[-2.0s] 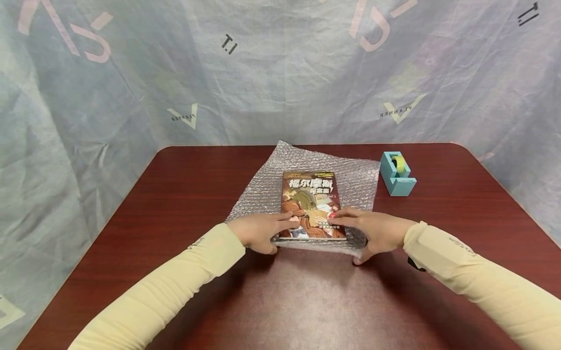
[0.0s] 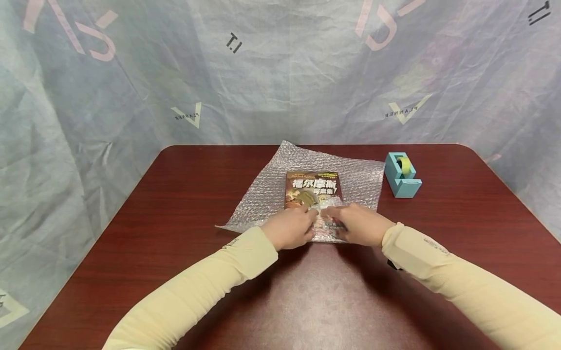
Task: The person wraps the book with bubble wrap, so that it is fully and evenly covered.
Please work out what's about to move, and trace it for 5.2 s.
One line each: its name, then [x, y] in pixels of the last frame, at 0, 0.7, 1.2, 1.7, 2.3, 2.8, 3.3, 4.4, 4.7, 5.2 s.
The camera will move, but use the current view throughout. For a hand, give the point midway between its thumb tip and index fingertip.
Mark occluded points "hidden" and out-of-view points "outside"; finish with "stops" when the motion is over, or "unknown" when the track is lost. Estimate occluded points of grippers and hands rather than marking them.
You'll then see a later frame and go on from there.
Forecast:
left hand: [315, 226] [327, 223] stops
right hand: [330, 225] [332, 221] [346, 215] [371, 205] [363, 210] [355, 212] [348, 214] [336, 214] [333, 212] [329, 208]

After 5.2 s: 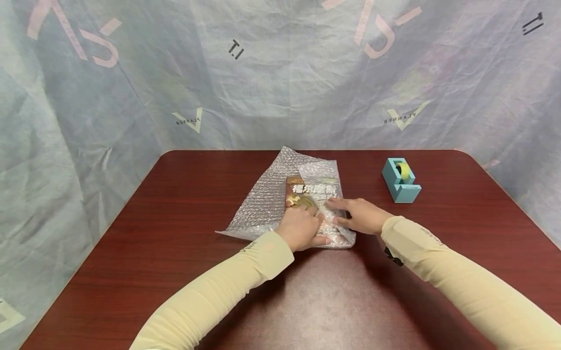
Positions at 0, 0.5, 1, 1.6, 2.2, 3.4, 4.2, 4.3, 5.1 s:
left hand: [326, 229] [326, 231] [324, 230] [322, 211] [285, 166] [293, 162] [313, 175] [313, 178] [319, 193]

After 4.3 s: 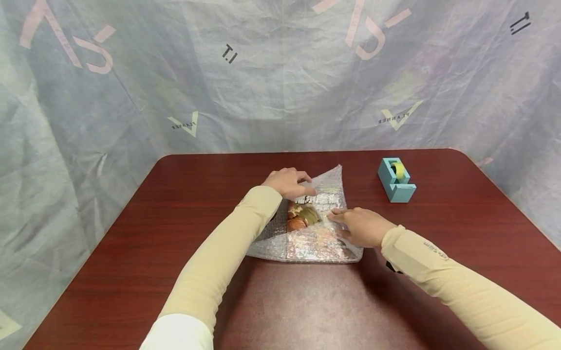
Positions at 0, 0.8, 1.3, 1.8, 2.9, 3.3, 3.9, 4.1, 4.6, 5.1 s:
left hand: [315, 187] [322, 202] [327, 201] [325, 207] [325, 208] [325, 208] [325, 209] [324, 208] [322, 209] [315, 203]
right hand: [332, 228] [332, 228] [333, 228] [333, 224] [332, 210] stops

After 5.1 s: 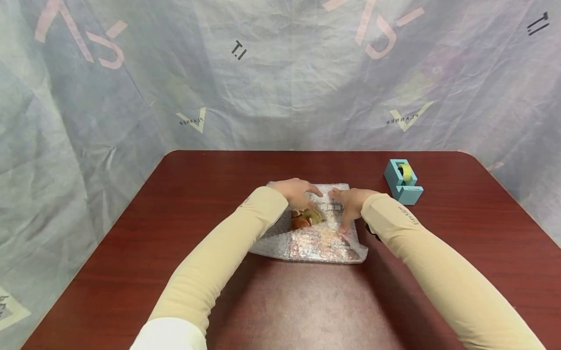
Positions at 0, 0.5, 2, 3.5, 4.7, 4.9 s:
bubble wrap sheet: [311, 224] [308, 223] [308, 223] [310, 223] [320, 223] [323, 223]
left hand: [320, 202] [295, 192] [250, 222] [260, 213] [303, 208] [307, 208]

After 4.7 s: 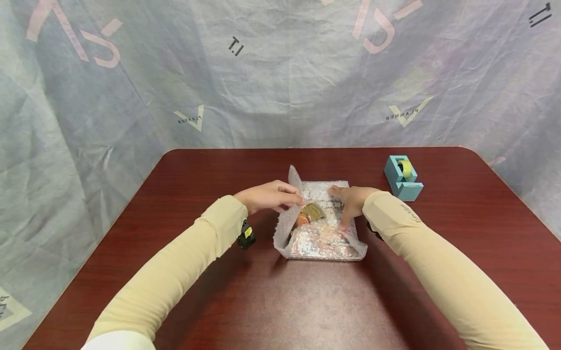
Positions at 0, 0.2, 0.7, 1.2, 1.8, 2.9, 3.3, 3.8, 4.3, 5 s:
left hand: [301, 206] [305, 206] [324, 216] [331, 218] [322, 210] [323, 217] stops

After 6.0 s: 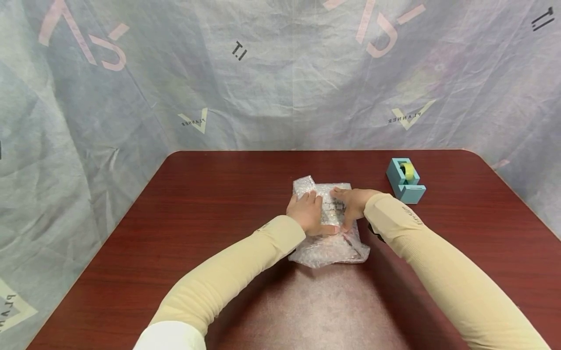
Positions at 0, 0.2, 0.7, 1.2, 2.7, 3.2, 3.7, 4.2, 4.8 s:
right hand: [336, 211] [337, 211] [337, 211] [336, 212] [337, 210] [338, 215] [352, 201] [396, 178] [419, 182]

